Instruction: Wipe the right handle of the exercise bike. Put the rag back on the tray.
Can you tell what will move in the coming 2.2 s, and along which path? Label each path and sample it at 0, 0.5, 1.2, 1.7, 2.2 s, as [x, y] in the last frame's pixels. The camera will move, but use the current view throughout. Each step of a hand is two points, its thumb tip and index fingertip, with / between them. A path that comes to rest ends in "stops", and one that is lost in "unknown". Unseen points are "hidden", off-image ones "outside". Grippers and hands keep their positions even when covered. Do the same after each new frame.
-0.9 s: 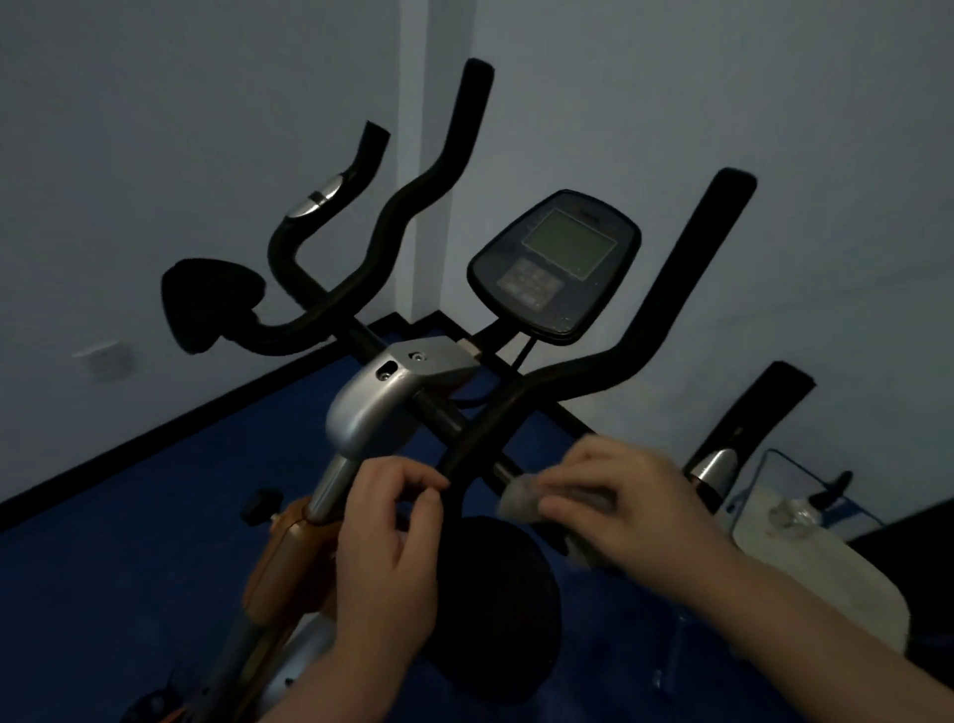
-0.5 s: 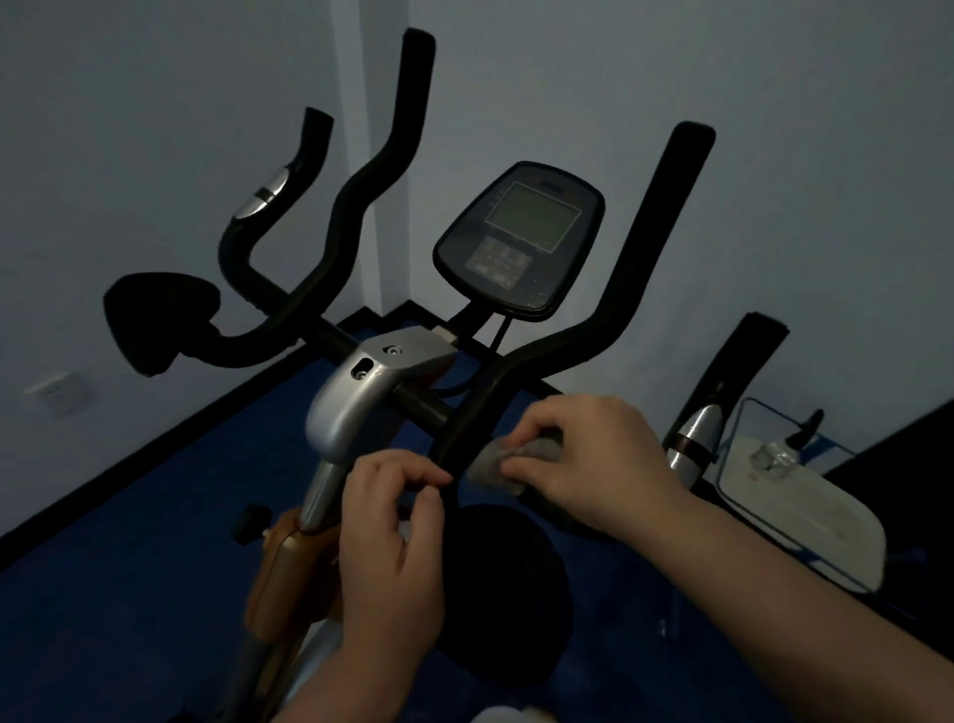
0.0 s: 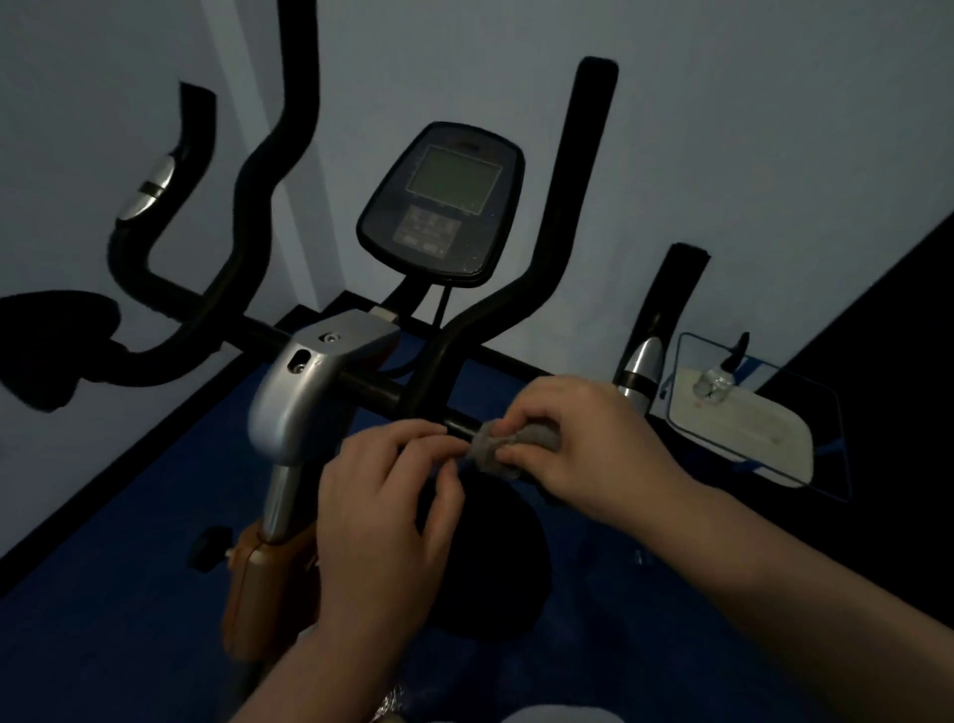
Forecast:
gray cleaning rag: [507, 446] [630, 351] [857, 530] [855, 542] [843, 496]
left hand: [450, 462]/[459, 446] [598, 467]/[599, 451] [778, 535]/[783, 527] [797, 494]/[789, 493] [776, 447]/[770, 453]
right hand: [495, 454]/[495, 438] [642, 349]/[635, 339] [868, 523]/[849, 504] [862, 535]/[852, 523] [850, 492]/[838, 483]

